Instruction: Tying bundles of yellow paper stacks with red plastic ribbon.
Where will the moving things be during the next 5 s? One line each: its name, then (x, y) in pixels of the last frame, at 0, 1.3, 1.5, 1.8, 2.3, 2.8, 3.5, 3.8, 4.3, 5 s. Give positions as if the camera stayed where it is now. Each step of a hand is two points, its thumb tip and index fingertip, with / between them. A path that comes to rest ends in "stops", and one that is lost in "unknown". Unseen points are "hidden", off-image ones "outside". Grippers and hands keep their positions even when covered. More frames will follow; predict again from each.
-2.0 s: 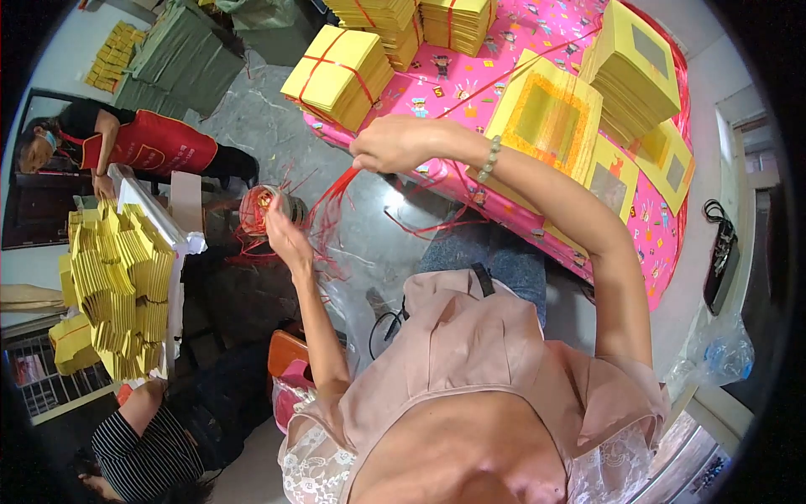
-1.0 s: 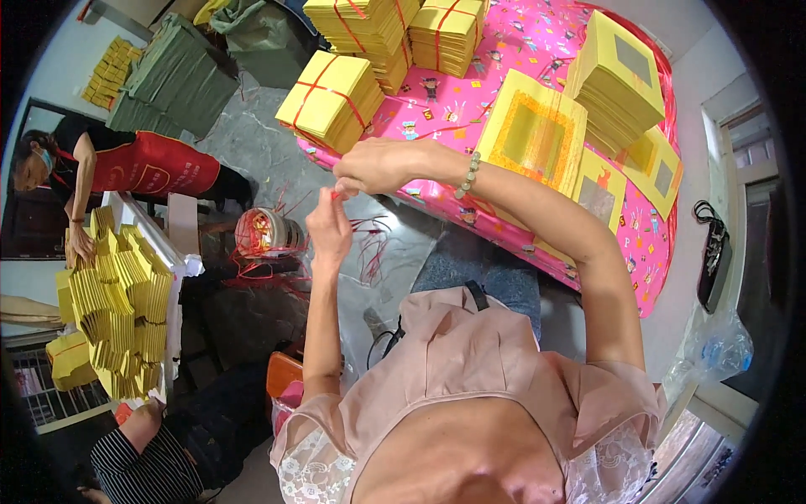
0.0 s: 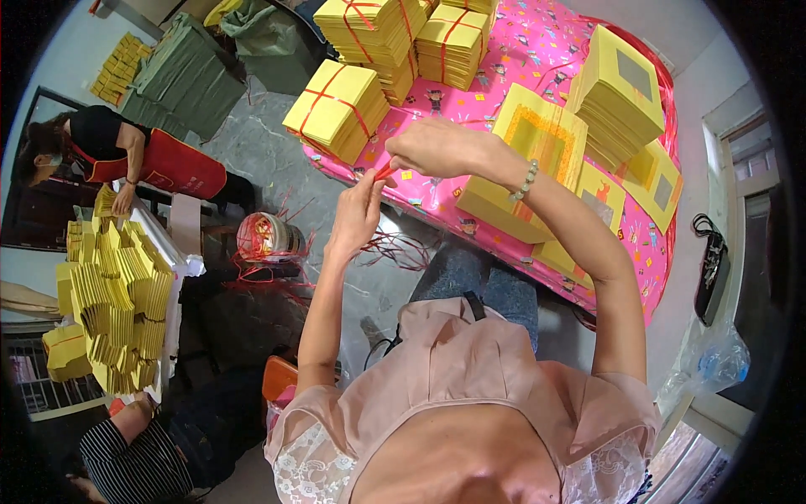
bunch of red plastic ribbons: (384, 173) (308, 222) (300, 249) (350, 237) (319, 235) (334, 235) (350, 226) (330, 224) (333, 211) (352, 209)
left hand: (385, 184)/(387, 179) (222, 196)/(233, 208) (198, 261)/(203, 265) (281, 243)/(277, 239) (288, 265)/(299, 277) (321, 227)/(338, 241) (332, 232)/(343, 243) (296, 246)/(302, 241) (310, 244)/(315, 251) (348, 228)/(347, 223)
right hand: (399, 164)/(409, 158) (344, 236)/(347, 233) (367, 243)/(377, 245) (363, 234)/(378, 229) (352, 199)/(371, 192) (337, 229)/(349, 220) (358, 217)/(369, 207) (365, 188)/(373, 178) (364, 183)/(378, 172) (375, 195)/(383, 186)

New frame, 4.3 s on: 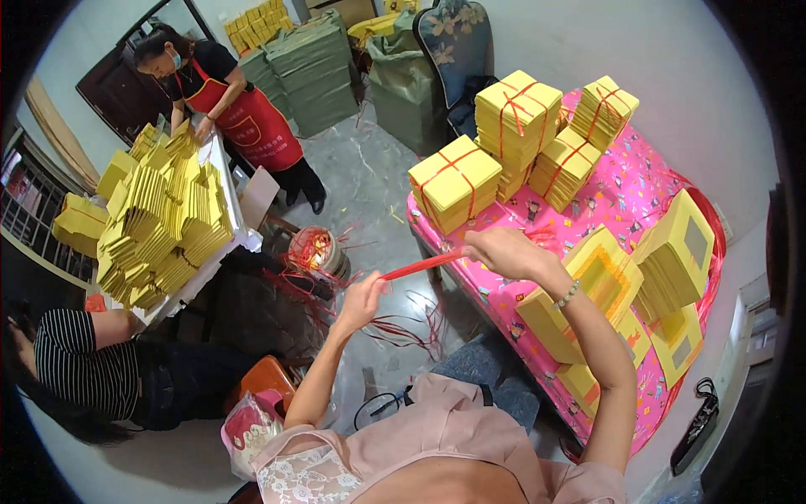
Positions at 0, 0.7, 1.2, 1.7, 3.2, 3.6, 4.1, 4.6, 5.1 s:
bunch of red plastic ribbons: (422, 266) (438, 272) (469, 238) (485, 235) (408, 282) (434, 279) (409, 283) (429, 275) (460, 276)
left hand: (385, 282)/(384, 290) (426, 286)/(426, 281) (453, 254)/(458, 259) (486, 246)/(494, 231) (375, 289)/(376, 294) (389, 296)/(392, 273) (365, 306)/(364, 305) (406, 286)/(408, 284) (449, 285)/(453, 262)
right hand: (462, 256)/(475, 252) (463, 270)/(471, 265) (497, 240)/(502, 236) (493, 219)/(483, 217) (438, 283)/(448, 283) (449, 271)/(457, 269) (456, 272)/(466, 269) (458, 279)/(461, 275) (482, 268)/(485, 264)

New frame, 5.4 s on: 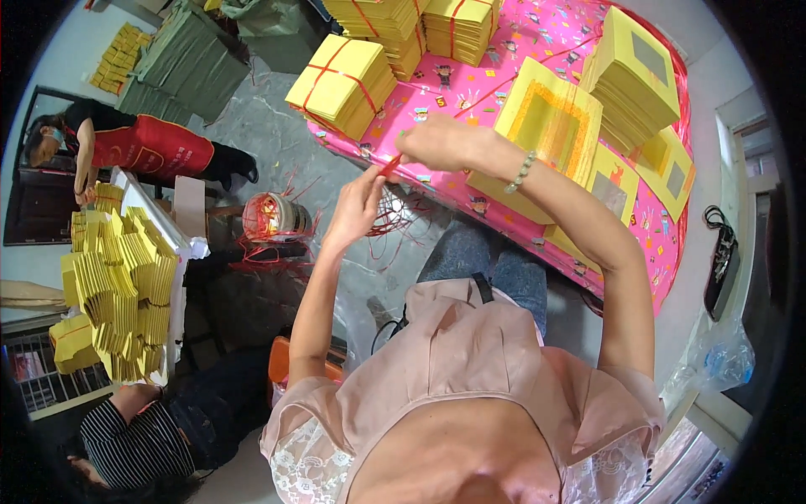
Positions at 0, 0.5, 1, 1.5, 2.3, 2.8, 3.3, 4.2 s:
bunch of red plastic ribbons: (389, 166) (390, 146) (408, 95) (369, 91) (300, 250) (358, 225) (308, 245) (339, 227)
left hand: (384, 177)/(392, 178) (388, 158)/(396, 174) (415, 104)/(422, 91) (407, 94)/(399, 84) (178, 252)/(192, 255) (352, 227)/(349, 237) (275, 250)/(284, 266) (340, 228)/(342, 216)
right hand: (413, 160)/(413, 155) (410, 137)/(413, 129) (413, 81)/(408, 81) (385, 86)/(381, 81) (397, 239)/(402, 237) (369, 224)/(379, 216) (338, 245)/(349, 239) (344, 226)/(356, 216)

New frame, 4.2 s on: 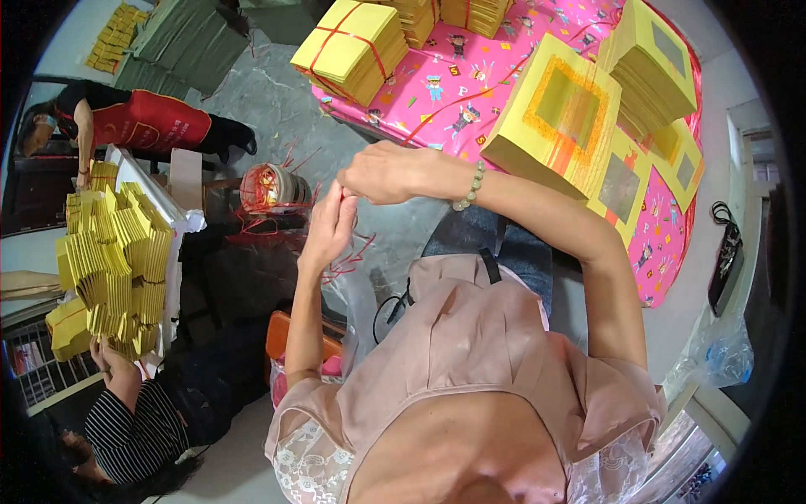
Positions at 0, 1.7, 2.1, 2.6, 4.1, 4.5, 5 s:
bunch of red plastic ribbons: (345, 194) (361, 165) (380, 129) (381, 95) (326, 186) (340, 174) (337, 159)
left hand: (346, 196)/(349, 183) (336, 206)/(333, 202) (387, 148)/(387, 131) (397, 104)/(408, 97) (299, 199)/(306, 206) (289, 214)/(286, 203) (310, 204)/(312, 200)
right hand: (352, 193)/(364, 183) (399, 138)/(403, 128) (400, 125)/(404, 115) (388, 89)/(380, 85) (349, 179)/(360, 167) (371, 146)/(384, 136) (388, 132)/(395, 120)

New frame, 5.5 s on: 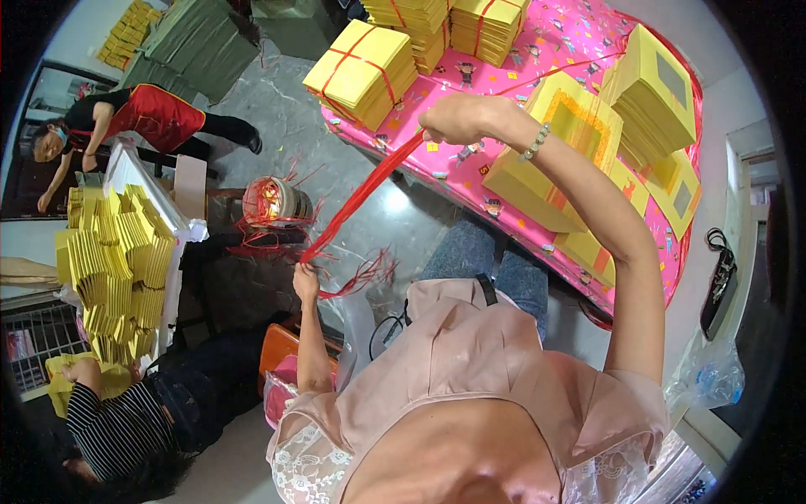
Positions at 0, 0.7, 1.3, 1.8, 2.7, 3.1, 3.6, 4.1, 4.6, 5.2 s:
bunch of red plastic ribbons: (364, 193) (414, 148) (435, 125) (444, 75) (360, 130) (324, 229) (351, 205) (370, 192) (376, 216) (395, 192)
left hand: (306, 261)/(307, 264) (403, 165)/(405, 162) (432, 137)/(441, 135) (450, 92)/(458, 82) (280, 83)/(307, 82) (227, 198)/(229, 200) (330, 210)/(332, 222) (319, 225)/(320, 233) (393, 162)/(383, 193) (433, 118)/(432, 138)
right hand: (432, 139)/(441, 134) (440, 145)/(445, 139) (452, 127)/(458, 121) (450, 49)/(442, 51) (365, 151)/(352, 142) (401, 224)/(407, 222) (369, 202)/(379, 193) (392, 180)/(401, 168) (389, 224)/(390, 217) (363, 271)/(363, 268)

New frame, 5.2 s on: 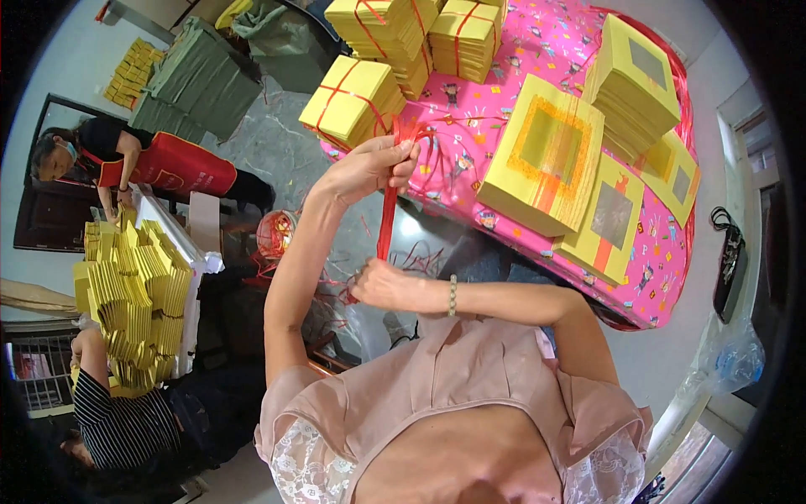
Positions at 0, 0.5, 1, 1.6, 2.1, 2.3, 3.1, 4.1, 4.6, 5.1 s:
bunch of red plastic ribbons: (388, 214) (424, 176) (402, 158) (408, 167) (363, 140) (292, 210) (354, 240) (359, 207) (355, 201) (372, 186)
left hand: (412, 140)/(413, 160) (450, 59)/(453, 79) (414, 68)/(426, 78) (413, 72)/(406, 63) (280, 72)/(306, 83) (153, 160)/(166, 172) (363, 250)/(360, 233) (354, 213)/(338, 172) (351, 208)/(358, 208) (342, 217)/(329, 184)
right hand: (368, 293)/(368, 289) (392, 301)/(396, 295) (465, 71)/(446, 44) (415, 49)/(395, 49) (351, 169)/(355, 107) (366, 244)/(362, 231) (371, 237)/(373, 230) (374, 200)/(384, 190) (371, 204)/(378, 196) (412, 171)/(421, 166)

